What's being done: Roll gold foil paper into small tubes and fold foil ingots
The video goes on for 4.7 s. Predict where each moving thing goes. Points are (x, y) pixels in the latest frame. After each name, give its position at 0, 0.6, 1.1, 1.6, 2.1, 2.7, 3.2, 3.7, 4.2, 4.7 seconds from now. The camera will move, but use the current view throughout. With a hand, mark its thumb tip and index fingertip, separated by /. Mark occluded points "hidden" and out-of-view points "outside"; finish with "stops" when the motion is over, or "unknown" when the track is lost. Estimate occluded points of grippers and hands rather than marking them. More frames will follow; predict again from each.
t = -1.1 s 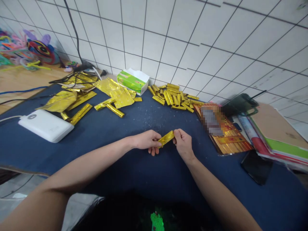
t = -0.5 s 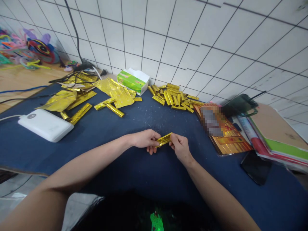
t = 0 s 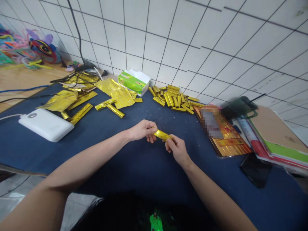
folded gold foil paper: (162, 135) (163, 151) (157, 139) (156, 138) (156, 135) (156, 134) stops
left hand: (160, 131)/(156, 134) (159, 143)/(158, 148) (155, 131)/(151, 135) (155, 131)/(151, 135) (155, 130)/(151, 133) (153, 129)/(151, 133) (153, 128)/(151, 133) (153, 128)/(151, 133) (152, 126)/(151, 130) (153, 127)/(151, 130)
right hand: (166, 138)/(164, 144) (159, 145)/(163, 153) (160, 141)/(161, 151) (160, 140)/(162, 150) (160, 138)/(161, 147) (159, 136)/(160, 145) stops

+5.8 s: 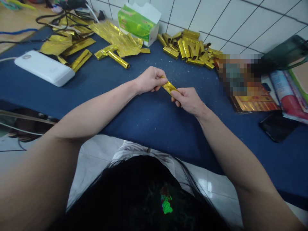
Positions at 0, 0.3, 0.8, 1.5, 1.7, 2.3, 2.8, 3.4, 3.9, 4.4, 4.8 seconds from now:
folded gold foil paper: (169, 87) (169, 87) (170, 88) (170, 90) (173, 101) (166, 88) (167, 87) (172, 103) (168, 88) (171, 102) (168, 103)
left hand: (168, 83)/(165, 86) (167, 79)/(162, 84) (165, 81)/(170, 79) (170, 86)/(167, 90) (171, 91)/(168, 95) (167, 78)/(160, 85) (169, 71)/(161, 83) (176, 91)/(168, 96) (167, 74)/(160, 83) (170, 106)/(167, 105) (174, 103)/(172, 106)
right hand: (169, 90)/(172, 101) (170, 92)/(172, 99) (175, 84)/(172, 99) (169, 91)/(171, 100) (168, 93)/(173, 101) (169, 91)/(172, 103) (170, 90)/(172, 102) (167, 94)/(174, 105) (170, 91)/(173, 103) (175, 86)/(177, 97) (174, 87)/(178, 102)

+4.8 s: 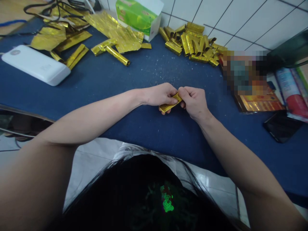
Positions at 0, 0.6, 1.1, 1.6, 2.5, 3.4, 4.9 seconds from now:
folded gold foil paper: (171, 103) (175, 84) (177, 104) (171, 88) (171, 87) (171, 89) (167, 90)
left hand: (178, 104)/(176, 107) (172, 73)/(168, 79) (178, 90)/(175, 94) (170, 75)/(166, 80) (168, 73)/(163, 80) (168, 74)/(165, 82) (158, 91)/(159, 93)
right hand: (179, 87)/(181, 103) (182, 85)/(181, 97) (171, 95)/(173, 104) (174, 91)/(176, 104) (176, 90)/(176, 101) (176, 91)/(177, 103) (174, 98)/(172, 94)

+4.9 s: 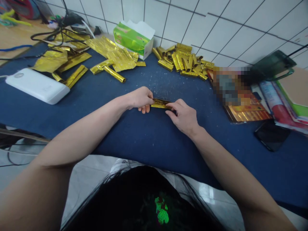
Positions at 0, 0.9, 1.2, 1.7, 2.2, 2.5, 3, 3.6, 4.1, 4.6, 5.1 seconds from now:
folded gold foil paper: (161, 104) (165, 105) (163, 99) (161, 106) (160, 107) (160, 108) (173, 103) (159, 104) (161, 108) stops
left hand: (152, 105)/(153, 106) (159, 101)/(162, 100) (156, 97)/(160, 96) (155, 100)/(155, 99) (154, 103)/(155, 103) (155, 103)/(159, 102) (173, 104)/(171, 100) (158, 104)/(162, 103) (152, 114)/(153, 112) (153, 108)/(153, 110) (153, 105)/(153, 106)
right hand: (167, 111)/(166, 107) (173, 105)/(172, 103) (168, 110)/(166, 107) (167, 111)/(165, 113) (165, 113)/(164, 114) (170, 107)/(171, 103) (172, 100)/(173, 103) (169, 108)/(167, 107) (165, 112)/(163, 114) (166, 111)/(163, 112) (169, 110)/(164, 111)

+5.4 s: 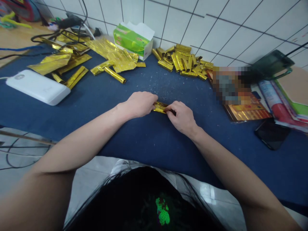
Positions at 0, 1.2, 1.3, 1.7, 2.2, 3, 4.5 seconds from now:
left hand: (153, 106)/(152, 105) (153, 103)/(151, 105) (154, 105)/(151, 106) (156, 104)/(155, 106) (155, 104)/(152, 104) (156, 100)/(153, 101) (157, 114)/(160, 105)
right hand: (169, 111)/(165, 113) (166, 112)/(167, 115) (167, 112)/(167, 115) (168, 111)/(169, 114) (167, 112)/(169, 114) (163, 116)/(168, 115) (163, 117)/(166, 112)

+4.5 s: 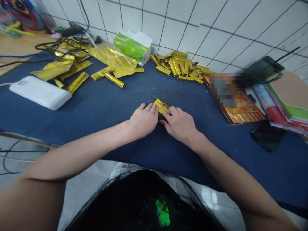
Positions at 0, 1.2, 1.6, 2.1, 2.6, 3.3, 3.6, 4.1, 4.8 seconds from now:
folded gold foil paper: (162, 107) (165, 107) (164, 108) (162, 108) (164, 108) (158, 112) (159, 115) stops
left hand: (155, 117)/(159, 108) (160, 120)/(159, 105) (159, 114)/(158, 103) (159, 120)/(161, 114) (159, 114)/(159, 103) (153, 111)/(161, 107) (159, 112)/(159, 115) (155, 117)/(158, 116) (157, 116)/(157, 117)
right hand: (162, 121)/(164, 115) (161, 126)/(166, 121) (158, 128)/(161, 121) (159, 127)/(163, 123) (159, 128)/(161, 121) (169, 114)/(164, 108) (165, 115)/(164, 117) (166, 113)/(163, 115) (164, 115)/(162, 116)

